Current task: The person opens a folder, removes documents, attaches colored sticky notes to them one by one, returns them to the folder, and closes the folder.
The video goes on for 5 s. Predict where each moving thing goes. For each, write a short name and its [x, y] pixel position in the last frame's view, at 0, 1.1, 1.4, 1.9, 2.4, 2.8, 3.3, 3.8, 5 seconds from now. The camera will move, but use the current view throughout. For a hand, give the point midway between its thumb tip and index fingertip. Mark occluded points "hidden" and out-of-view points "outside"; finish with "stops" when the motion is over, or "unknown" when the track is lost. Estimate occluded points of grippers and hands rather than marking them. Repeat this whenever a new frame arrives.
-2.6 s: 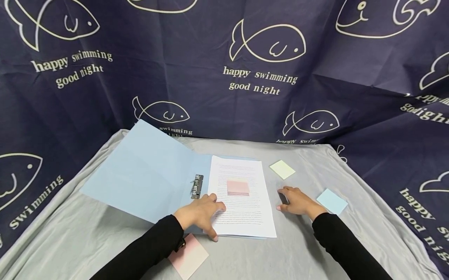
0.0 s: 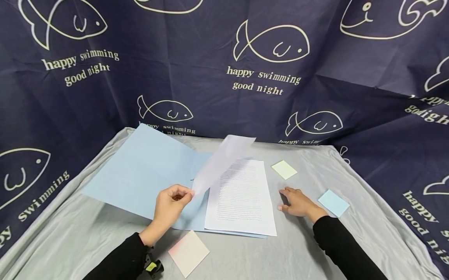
printed sheet with pink sticky note: [221, 162] [182, 166] [180, 168] stops
left hand: [189, 196] [161, 191] [156, 189] [155, 189] [189, 209] [208, 238] [207, 241] stops

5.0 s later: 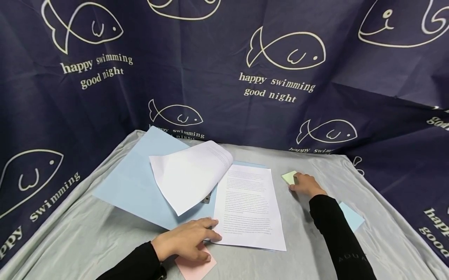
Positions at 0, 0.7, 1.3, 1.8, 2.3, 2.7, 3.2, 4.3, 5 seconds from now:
green sticky note pad: [291, 178] [290, 173] [269, 181] [248, 210] [240, 224] [241, 223] [242, 223] [241, 223] [236, 227]
left hand: [212, 253] [209, 242] [218, 224] [225, 218] [229, 219] [229, 218] [233, 219] [230, 219] [228, 219]
right hand: [292, 182] [293, 176] [269, 186] [250, 215] [242, 230] [242, 229] [242, 220] [242, 217] [243, 214]

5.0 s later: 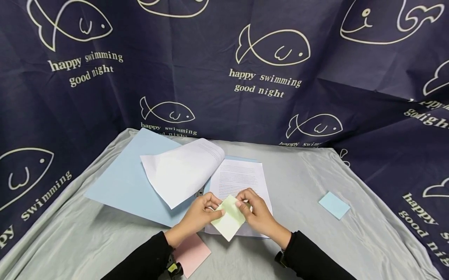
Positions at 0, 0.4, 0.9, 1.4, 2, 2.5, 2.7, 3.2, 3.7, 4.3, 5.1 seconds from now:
green sticky note pad: [228, 218] [226, 218] [225, 217] [225, 217] [225, 217] [224, 218] [224, 220] [223, 229] [229, 256] stops
single green sticky note: hidden hidden [234, 209] [236, 205] [240, 201] [245, 198] [248, 196] [253, 191] [244, 186] [240, 181] [237, 185]
left hand: [221, 211] [219, 212] [217, 212] [216, 212] [215, 212] [214, 215] [215, 214] [217, 220] [221, 247] [220, 246] [217, 227]
right hand: [235, 206] [233, 209] [237, 209] [241, 206] [245, 203] [250, 200] [254, 197] [258, 193] [250, 188] [247, 182] [241, 183]

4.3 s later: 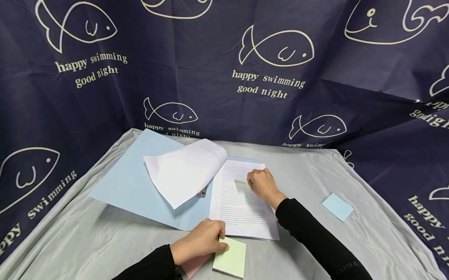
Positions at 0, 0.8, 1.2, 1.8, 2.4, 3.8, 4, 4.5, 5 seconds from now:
single green sticky note: [243, 182] [239, 185] [238, 186] [239, 190] stops
left hand: [222, 247] [219, 228] stops
right hand: [249, 182] [244, 184] [243, 190] [236, 201] [230, 193] [242, 193] [245, 193] [249, 191] [233, 196]

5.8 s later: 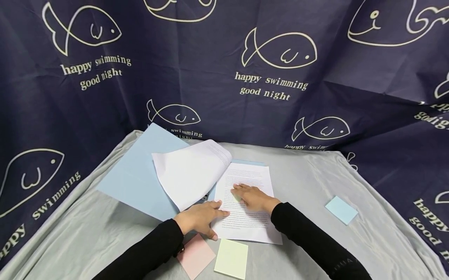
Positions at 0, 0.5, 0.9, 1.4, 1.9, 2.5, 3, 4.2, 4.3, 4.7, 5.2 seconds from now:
printed white sheet: [246, 202] [246, 202] [246, 202] [246, 202] [246, 202] [246, 202] [247, 199] [240, 181] [238, 178] [227, 161] [208, 154]
right hand: [235, 197] [242, 198] [253, 199] [260, 200] [269, 203] [282, 214] stops

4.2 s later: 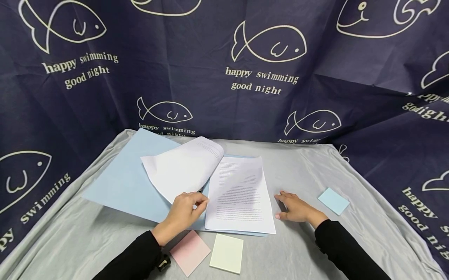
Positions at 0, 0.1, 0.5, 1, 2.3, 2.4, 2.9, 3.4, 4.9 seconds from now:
printed white sheet: [233, 177] [231, 174] [220, 158] [200, 151] [179, 165] stops
left hand: [204, 204] [201, 200] [190, 189] [173, 183] [154, 189] [154, 191] [159, 194] [193, 206] [203, 233]

